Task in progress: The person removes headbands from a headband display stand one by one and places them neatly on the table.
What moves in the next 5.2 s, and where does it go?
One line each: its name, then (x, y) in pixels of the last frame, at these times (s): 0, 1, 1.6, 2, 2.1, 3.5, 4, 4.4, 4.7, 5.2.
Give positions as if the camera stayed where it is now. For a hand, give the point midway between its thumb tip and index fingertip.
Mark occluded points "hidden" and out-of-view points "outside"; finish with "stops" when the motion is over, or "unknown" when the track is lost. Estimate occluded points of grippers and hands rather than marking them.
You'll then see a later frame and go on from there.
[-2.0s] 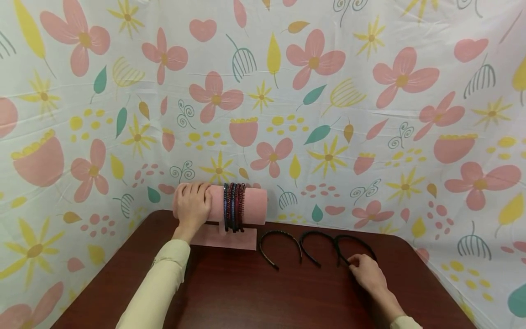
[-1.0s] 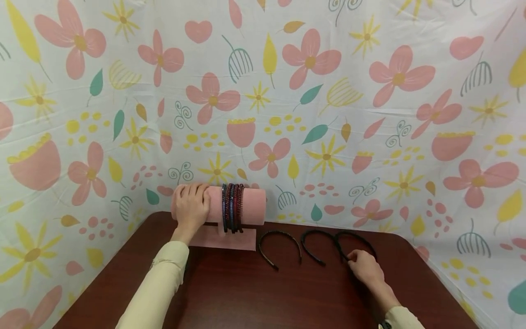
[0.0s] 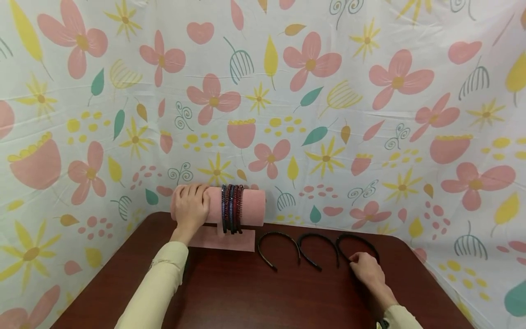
right hand: (360, 260) (353, 257) (339, 253) (327, 251) (323, 251) (278, 244) (268, 240) (262, 237) (257, 234) (250, 231)

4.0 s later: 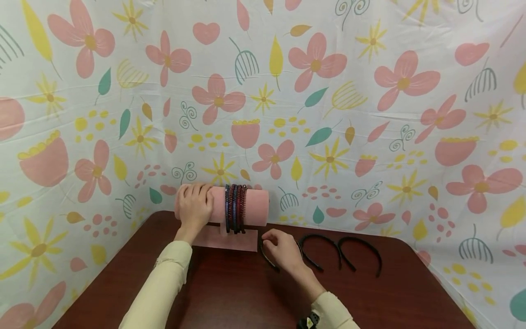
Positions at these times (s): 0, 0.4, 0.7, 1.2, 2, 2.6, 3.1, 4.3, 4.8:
pink beaded headband: (244, 208) (244, 208) (244, 208) (244, 208) (245, 207) (253, 206) (270, 207) (326, 224) (343, 230)
right hand: (271, 240) (265, 237) (260, 234) (253, 231) (254, 229) (264, 226) (276, 224) (326, 237) (343, 243)

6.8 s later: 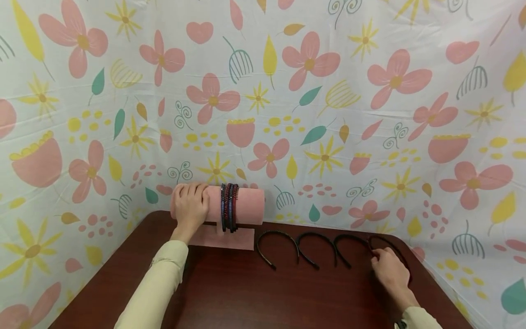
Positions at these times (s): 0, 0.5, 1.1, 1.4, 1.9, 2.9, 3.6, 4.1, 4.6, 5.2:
pink beaded headband: (390, 254) (398, 258) stops
right hand: (383, 255) (390, 257) (391, 260) (391, 259) (387, 259) (342, 246) (319, 240) (304, 236) (286, 233) (269, 233)

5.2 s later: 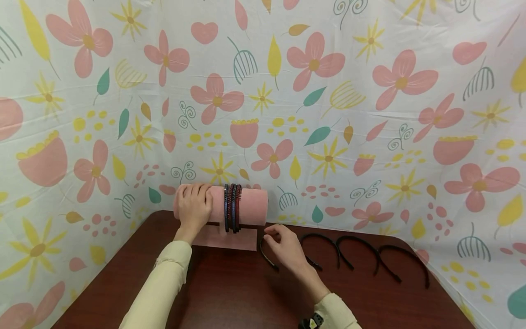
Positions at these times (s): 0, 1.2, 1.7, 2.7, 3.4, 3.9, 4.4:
red beaded headband: (238, 207) (238, 207) (238, 206) (251, 206) (262, 206) (268, 207) (279, 212)
right hand: (272, 234) (246, 228) (244, 227) (258, 227) (271, 228) (277, 228) (281, 234)

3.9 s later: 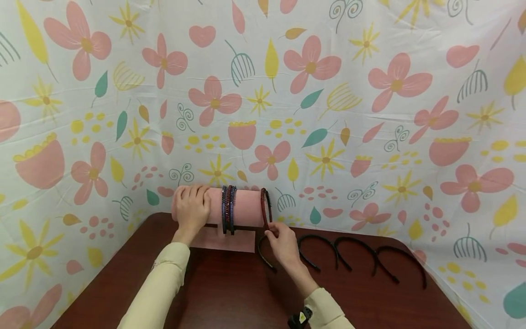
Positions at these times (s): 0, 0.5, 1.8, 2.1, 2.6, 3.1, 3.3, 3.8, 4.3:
red beaded headband: (266, 208) (277, 214) (286, 237) (289, 245) (291, 258) (290, 275) (291, 281) (295, 294) (289, 289)
right hand: (275, 229) (279, 235) (288, 263) (291, 274) (295, 289) (297, 306) (297, 315) (299, 323) (286, 317)

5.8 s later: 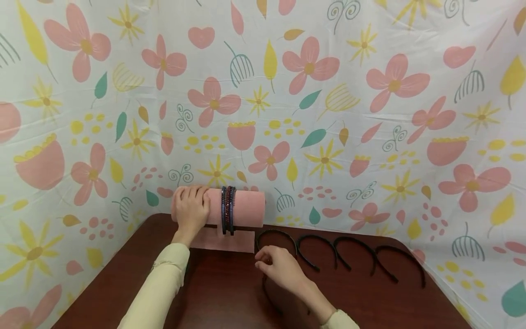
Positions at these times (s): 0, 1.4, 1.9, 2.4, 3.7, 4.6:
blue beaded headband: (232, 210) (232, 210) (233, 209) (233, 209) (247, 208) (279, 210)
right hand: (264, 262) (245, 232) (241, 230) (240, 231) (259, 231) (280, 235)

